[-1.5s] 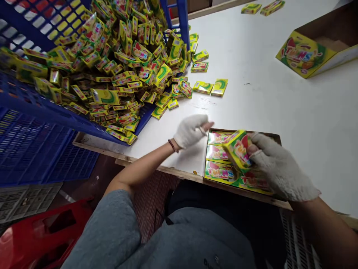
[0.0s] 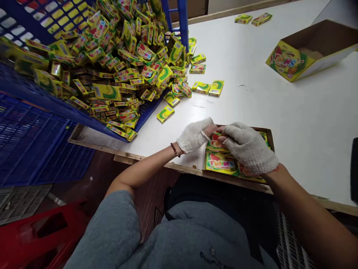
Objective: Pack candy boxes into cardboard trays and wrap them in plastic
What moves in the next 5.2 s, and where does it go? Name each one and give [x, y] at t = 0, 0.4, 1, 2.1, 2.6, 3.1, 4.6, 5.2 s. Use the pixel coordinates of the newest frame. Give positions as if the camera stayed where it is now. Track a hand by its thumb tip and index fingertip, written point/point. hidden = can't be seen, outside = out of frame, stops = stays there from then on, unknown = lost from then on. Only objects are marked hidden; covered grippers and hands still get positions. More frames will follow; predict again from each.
yellow-green candy box: [166, 114] [167, 113] [234, 112] [218, 131] stops
yellow-green candy box: [172, 99] [172, 99] [172, 99] [186, 116] [261, 123] [254, 168] stops
yellow-green candy box: [216, 87] [216, 87] [216, 87] [216, 87] [216, 87] [216, 87] [269, 124] [248, 147]
left hand: [211, 125]/[210, 128] [167, 120]/[166, 114] [227, 123]/[226, 114] [194, 122]/[184, 104] [257, 141]/[261, 109] [205, 101]/[207, 95] [257, 142]/[262, 136] [194, 87]/[185, 79]
right hand: [218, 134]/[210, 131] [215, 138]/[213, 144] unknown

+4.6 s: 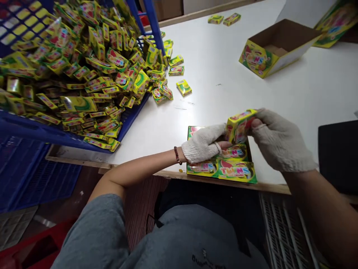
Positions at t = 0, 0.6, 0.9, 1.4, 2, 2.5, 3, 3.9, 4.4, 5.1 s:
cardboard tray of candy boxes: [220, 155] [220, 155] [220, 155] [220, 155] [218, 152] [215, 143] [221, 145] [218, 148] stops
yellow-green candy box: [241, 126] [227, 150] [231, 148] stops
yellow-green candy box: [166, 91] [167, 92] [179, 85] [237, 109] [224, 133] hidden hidden hidden hidden hidden
left hand: [232, 144]/[237, 137] [175, 92]/[165, 84] [181, 87]/[173, 85] [220, 132]/[217, 116] [217, 152]/[214, 129] [229, 160]/[233, 140] [237, 161]/[236, 138] [240, 165]/[242, 140] [233, 162]/[239, 140] [234, 163]/[241, 140]
right hand: [245, 119]/[234, 118] [224, 144]/[221, 148] [224, 138]/[219, 140] [243, 114]/[233, 107] [224, 131]/[217, 125] [235, 126]/[237, 113] unknown

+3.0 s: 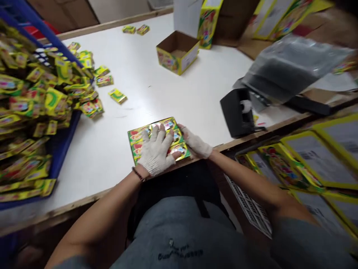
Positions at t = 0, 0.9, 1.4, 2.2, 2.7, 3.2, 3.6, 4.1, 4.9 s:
clear plastic sheet: [294, 67] [294, 67] [288, 66] [281, 65] [285, 63] [178, 127] [155, 146] [162, 147] [161, 148]
left hand: [177, 152]/[172, 133] [181, 153]/[177, 133] [177, 153]/[176, 134] [178, 153]/[176, 134] [180, 154]/[178, 134] [124, 117]/[89, 71] [129, 129]/[129, 136] [148, 137]/[154, 134] [185, 146]/[181, 130]

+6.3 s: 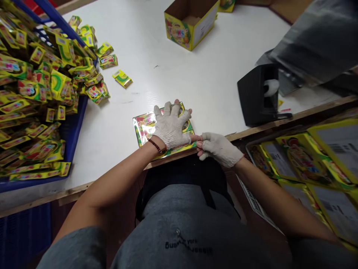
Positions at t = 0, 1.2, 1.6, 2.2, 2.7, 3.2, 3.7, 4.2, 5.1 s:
strip of clear tape: hidden hidden hidden hidden hidden hidden [274, 118] [247, 118] [195, 118]
left hand: [200, 135]/[191, 111] [183, 117]/[184, 100] [191, 125]/[189, 108] [199, 134]/[192, 109] [199, 137]/[189, 109] [197, 133]/[188, 108] [197, 133]/[189, 108] [199, 138]/[190, 109] [195, 134]/[188, 110]
right hand: [190, 145]/[198, 144] [183, 132]/[191, 126] [192, 139]/[204, 146] [194, 139]/[203, 148] [236, 122]/[236, 126] [279, 111]/[279, 115] [270, 126]/[276, 131] unknown

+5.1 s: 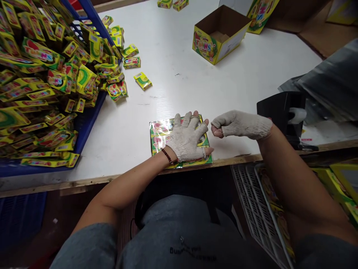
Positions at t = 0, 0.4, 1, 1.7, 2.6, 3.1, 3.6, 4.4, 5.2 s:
cardboard tray of candy boxes: [180, 142] [180, 142] [174, 136] [188, 120] [186, 113] [196, 110] [200, 111] stops
clear plastic sheet: [180, 142] [179, 143] [172, 134] [187, 118] [184, 111] [195, 108] [199, 108] stops
strip of clear tape: [214, 133] [207, 137] hidden hidden hidden hidden hidden hidden hidden
left hand: [210, 148]/[206, 122] [201, 134]/[203, 121] [175, 152]/[192, 146] [184, 145]/[190, 144] [180, 143]/[185, 146] [188, 135]/[194, 137] [194, 135]/[197, 135] [191, 138]/[194, 139] [204, 132]/[203, 129]
right hand: [209, 134]/[219, 131] [209, 139]/[217, 137] [195, 149]/[193, 134] [214, 134]/[206, 129] [215, 118]/[211, 113] unknown

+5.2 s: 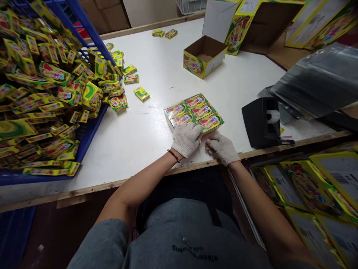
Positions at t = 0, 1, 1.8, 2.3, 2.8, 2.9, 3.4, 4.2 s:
cardboard tray of candy boxes: [194, 117] [195, 123] [195, 125] [195, 122] [192, 122] [193, 122] [192, 118] [197, 108]
clear plastic sheet: [194, 115] [194, 123] [194, 124] [194, 122] [191, 122] [192, 122] [191, 118] [196, 107]
left hand: [199, 134]/[198, 132] [176, 145]/[175, 147] [182, 143]/[175, 147] [179, 133]/[171, 137] [176, 140]/[173, 142] [176, 141]/[173, 143] [177, 138]/[174, 142] [187, 133]/[189, 136]
right hand: [204, 138]/[209, 139] [207, 146]/[200, 141] [201, 147]/[192, 143] [197, 148]/[187, 142] [196, 147]/[187, 142] [196, 146]/[187, 142] [195, 142]/[186, 138] [285, 131]/[283, 136]

